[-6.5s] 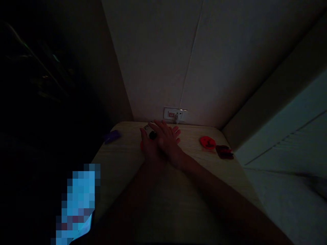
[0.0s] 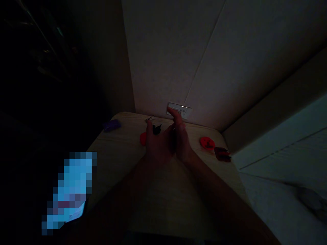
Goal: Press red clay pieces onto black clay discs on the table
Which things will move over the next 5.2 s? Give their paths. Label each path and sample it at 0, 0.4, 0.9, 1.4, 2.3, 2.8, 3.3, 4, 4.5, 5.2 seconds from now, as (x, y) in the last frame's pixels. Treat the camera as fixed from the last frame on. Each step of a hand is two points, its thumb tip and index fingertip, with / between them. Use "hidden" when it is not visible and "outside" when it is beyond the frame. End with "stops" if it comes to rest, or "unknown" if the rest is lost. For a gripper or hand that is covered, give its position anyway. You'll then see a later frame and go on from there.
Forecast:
black clay disc: (174, 140) (172, 139) (170, 137) (179, 137) (185, 140) (169, 150) hidden hidden (181, 160) (181, 166)
left hand: (151, 119)/(177, 118) (161, 117)/(182, 116) (169, 128)/(175, 128) (176, 128)/(183, 126) (183, 133)/(181, 136) (162, 124)/(183, 128) (169, 129)/(190, 134) (175, 131)/(192, 137) (170, 131)/(189, 134) (174, 135)/(191, 139)
right hand: (181, 125)/(169, 109) (157, 135)/(162, 113) (175, 123)/(175, 107) (182, 135)/(183, 139) (187, 137)/(185, 139) (175, 161)/(172, 142) (168, 149)/(165, 132) (177, 149)/(172, 130) (195, 141)/(185, 128) (180, 139)/(174, 150)

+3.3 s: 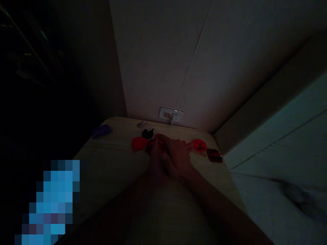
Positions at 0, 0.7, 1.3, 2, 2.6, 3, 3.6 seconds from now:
black clay disc: hidden hidden (173, 163) (174, 170) hidden hidden hidden
left hand: (160, 134)/(181, 137) (166, 135)/(183, 140) (162, 135)/(181, 137) (166, 139)/(182, 142) (159, 144)/(161, 131) unknown
right hand: (159, 153)/(156, 136) (168, 153)/(163, 134) (185, 144)/(176, 131) (171, 143)/(166, 154) (153, 165)/(151, 139) (153, 165)/(151, 140) unknown

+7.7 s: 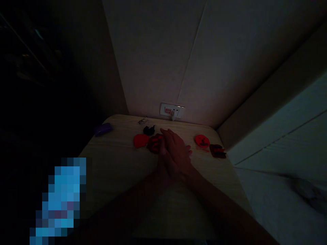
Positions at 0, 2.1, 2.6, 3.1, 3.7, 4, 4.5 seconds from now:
right hand: (161, 149)/(160, 130) (159, 155)/(159, 133) (154, 158)/(154, 141) (171, 150)/(164, 130) (161, 161)/(158, 137) (154, 166)/(153, 138) (169, 162)/(163, 133)

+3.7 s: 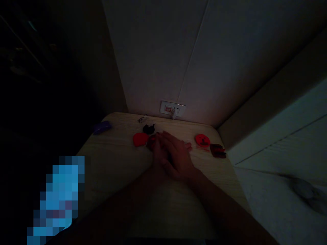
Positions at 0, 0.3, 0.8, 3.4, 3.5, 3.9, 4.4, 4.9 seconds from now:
black clay disc: (171, 159) (171, 160) (172, 160) hidden (166, 158) (168, 152) (177, 139) (177, 133)
left hand: (163, 138)/(170, 129) (166, 147)/(156, 133) unknown
right hand: (161, 161)/(158, 136) (154, 166)/(152, 138) (169, 162)/(164, 132) (155, 164)/(157, 132) (166, 160)/(163, 129) (172, 148)/(169, 137) (179, 135)/(180, 134) (179, 135)/(180, 136)

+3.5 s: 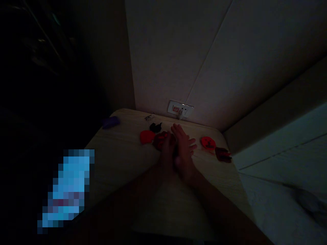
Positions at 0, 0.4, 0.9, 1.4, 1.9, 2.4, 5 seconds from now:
black clay disc: (175, 157) (175, 151) (184, 139) (184, 133) (185, 134) (184, 136) hidden
right hand: (175, 159)/(173, 129) (180, 148)/(177, 136) (187, 135)/(187, 134) (187, 136)/(187, 137) (190, 134)/(188, 136) (190, 134)/(189, 136) (154, 154)/(158, 141)

